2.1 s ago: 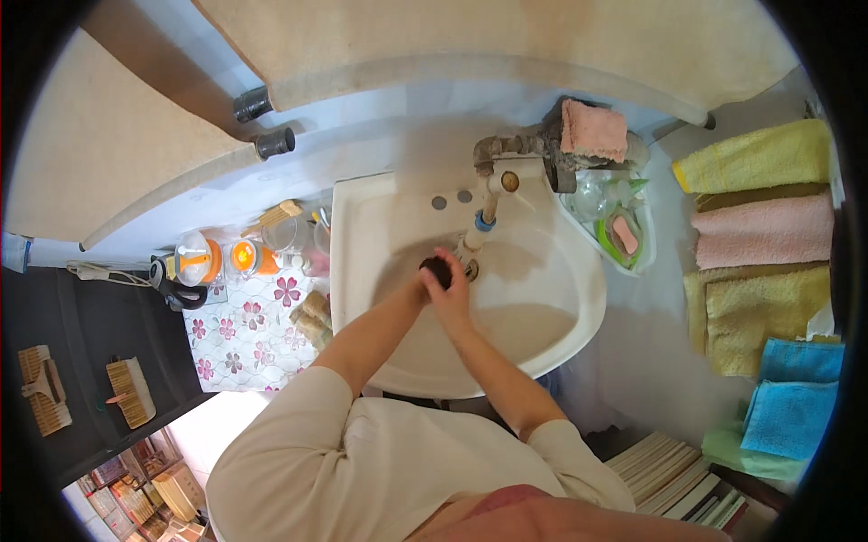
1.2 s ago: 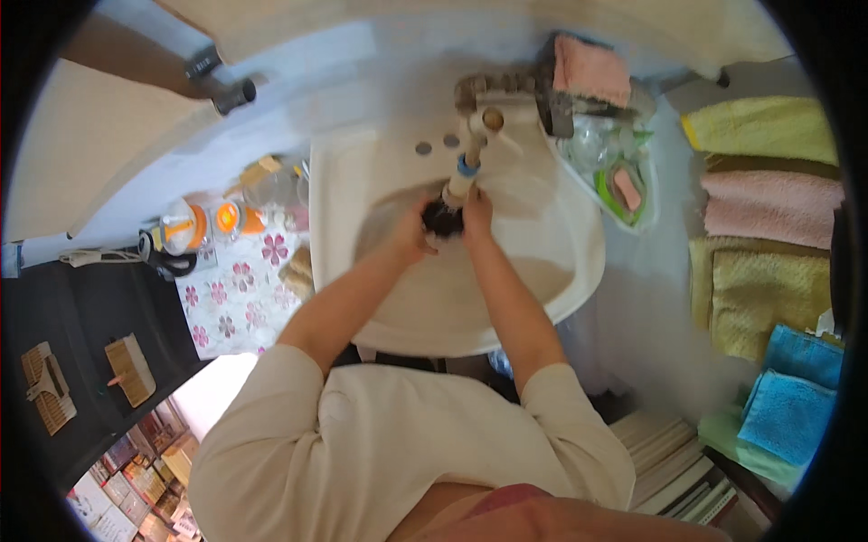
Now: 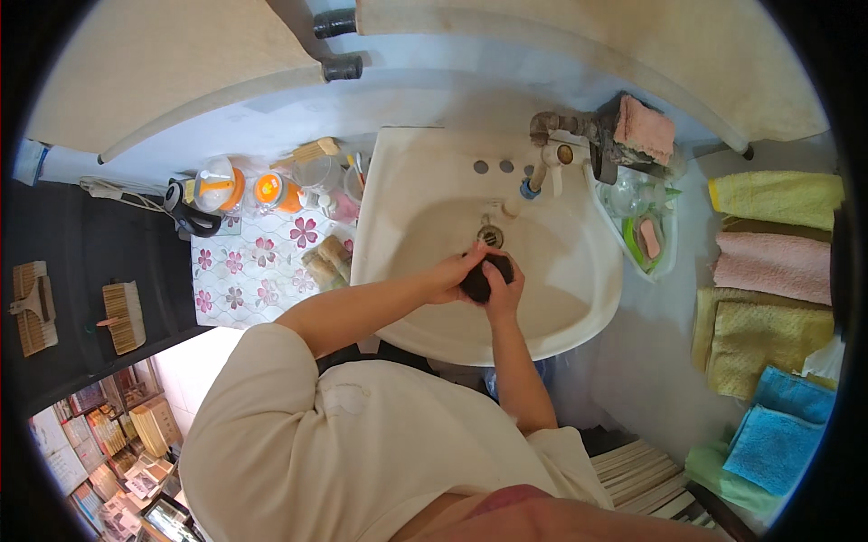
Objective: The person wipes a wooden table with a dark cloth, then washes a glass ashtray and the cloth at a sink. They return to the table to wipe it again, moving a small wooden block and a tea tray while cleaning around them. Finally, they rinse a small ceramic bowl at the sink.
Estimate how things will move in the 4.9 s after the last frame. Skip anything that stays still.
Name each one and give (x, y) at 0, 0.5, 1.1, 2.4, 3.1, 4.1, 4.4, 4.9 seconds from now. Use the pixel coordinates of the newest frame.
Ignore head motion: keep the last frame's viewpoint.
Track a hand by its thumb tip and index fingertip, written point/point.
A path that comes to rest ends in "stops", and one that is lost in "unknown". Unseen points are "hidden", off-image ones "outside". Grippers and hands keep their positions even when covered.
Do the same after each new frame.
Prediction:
dark brown cloth: (484, 278) (486, 269) (466, 263) (261, 225) outside outside outside outside
left hand: (489, 247)/(493, 256) (493, 310)/(489, 297) (475, 282)/(473, 252) (232, 198)/(277, 192) outside outside outside outside
right hand: (485, 265)/(486, 253) (466, 258)/(471, 255) (470, 241)/(468, 241) (251, 209)/(270, 189) outside outside outside outside

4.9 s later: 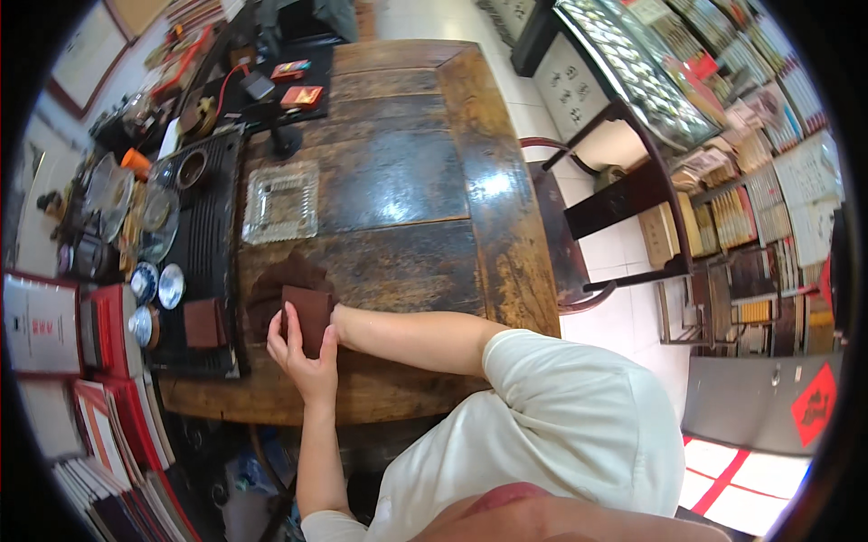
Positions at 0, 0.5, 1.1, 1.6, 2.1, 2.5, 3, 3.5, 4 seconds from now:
dark brown cloth: (282, 289) (316, 298) (278, 304) (311, 297) (337, 291) (332, 294) (330, 277) (332, 275) (268, 290)
square reddish-brown coaster: (306, 316) (260, 298) (263, 302) (266, 305) (264, 309) (264, 309) (264, 309) (264, 309) hidden
square reddish-brown coaster: (203, 322) (203, 322) (203, 322) (203, 322) (203, 322) (201, 325) (319, 304) (323, 310) hidden
left hand: (324, 330)/(283, 306) (284, 299)/(250, 287) (292, 317)/(234, 302) (289, 319)/(242, 299) (229, 333)/(189, 327) (216, 334)/(185, 323) (350, 319)/(308, 301) (347, 326)/(310, 306) (291, 311)/(234, 303)
right hand: (290, 287)/(273, 298) (313, 283)/(297, 286) (277, 329)/(251, 304) (318, 267)/(316, 276) (353, 246)/(321, 259) (350, 256)/(317, 267) (332, 266)/(305, 280) (334, 253)/(308, 269) (256, 278)/(262, 262)

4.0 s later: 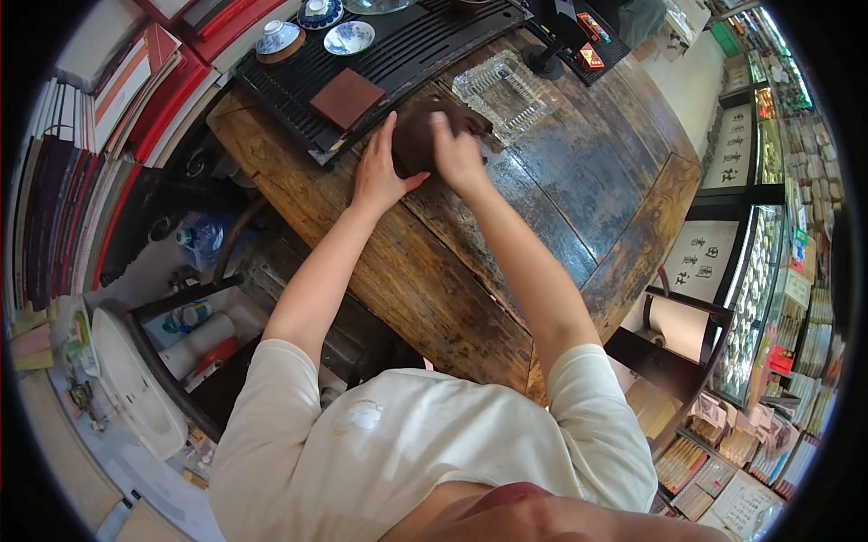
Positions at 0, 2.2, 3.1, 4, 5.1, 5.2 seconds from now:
dark brown cloth: (427, 137) (503, 219) (445, 167) (467, 212) (422, 133) (422, 133)
square reddish-brown coaster: (347, 99) (454, 173) (412, 139) (412, 130) hidden hidden
square reddish-brown coaster: hidden (347, 100) (347, 100) (440, 161) hidden hidden
left hand: (422, 170)/(391, 112) (446, 203)/(437, 158) (418, 173)/(390, 115) (432, 197)/(423, 154) (409, 170)/(380, 115) (409, 170)/(381, 115)
right hand: (438, 119)/(444, 113) (473, 226)/(484, 184) (434, 184)/(432, 159) (517, 200)/(483, 177) (393, 166)/(390, 142) (400, 171)/(397, 147)

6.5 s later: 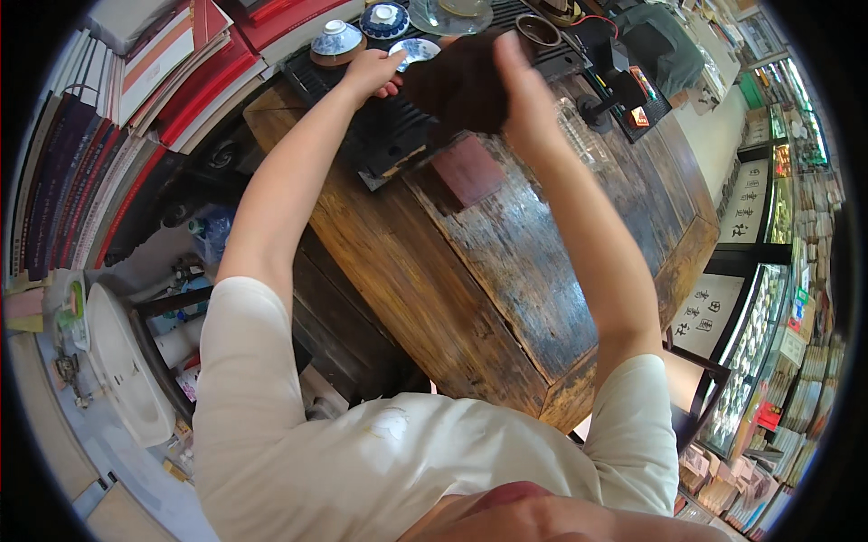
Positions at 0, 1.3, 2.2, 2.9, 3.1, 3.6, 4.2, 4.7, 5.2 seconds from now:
dark brown cloth: (458, 84) (432, 52) (507, 90) (497, 83) (493, 81) (485, 76) (455, 88) (459, 87) (344, 173)
small blue-and-white ceramic bowl: (414, 54) (361, 88) (410, 71) (410, 71) (410, 71) (410, 71) (410, 71) (365, 90) (148, 435)
left hand: (402, 57)/(394, 67) (332, 99)/(333, 92) (550, 42)/outside (531, 17)/(508, 0) (533, 31)/(506, 11) (540, 34)/(509, 6) (478, 28)/(455, 1) (359, 87)/(361, 98) (146, 286)/(157, 274)
right hand: (491, 47)/(454, 53) (400, 83)/(386, 61) (485, 92)/(477, 68) (530, 25)/(531, 26) (500, 21)/(498, 9) (473, 79)/(476, 58) (441, 107)/(435, 83) (446, 97)/(441, 74) (303, 142)/(307, 135)

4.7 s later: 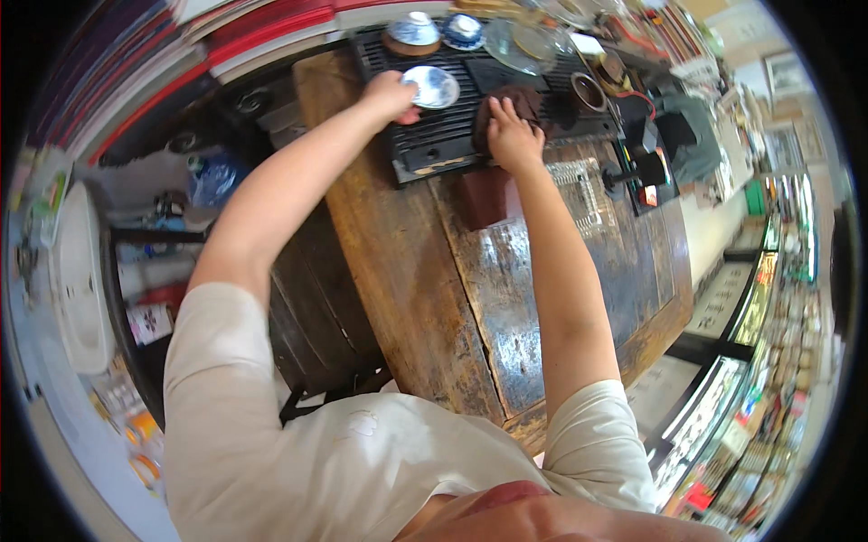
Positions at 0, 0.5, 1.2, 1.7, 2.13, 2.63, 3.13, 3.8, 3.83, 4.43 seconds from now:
dark brown cloth: (505, 117) (380, 157) (105, 439) (60, 352) (58, 260) (59, 224) (59, 224) (41, 273) (41, 280) (43, 271)
small blue-and-white ceramic bowl: (430, 87) (99, 361) (186, 509) (130, 462) (87, 344) (83, 311) (79, 304) (74, 302) stops
left hand: (415, 82)/(412, 94) (146, 191)/(162, 183) (189, 520)/(189, 514) (132, 466)/(131, 461) (93, 349)/(95, 345) (87, 318)/(90, 315) (82, 311)/(86, 309) (82, 306)/(85, 306) (81, 304)/(84, 305) (83, 294)/(88, 292)
right hand: (490, 121)/(492, 99) (356, 111)/(359, 107) (63, 430)/(69, 421) (25, 334)/(32, 328) (43, 240)/(45, 241) (39, 215)/(47, 212) (39, 216)/(48, 210) (29, 281)/(37, 276) (29, 288)/(36, 284) (33, 282)/(39, 276)

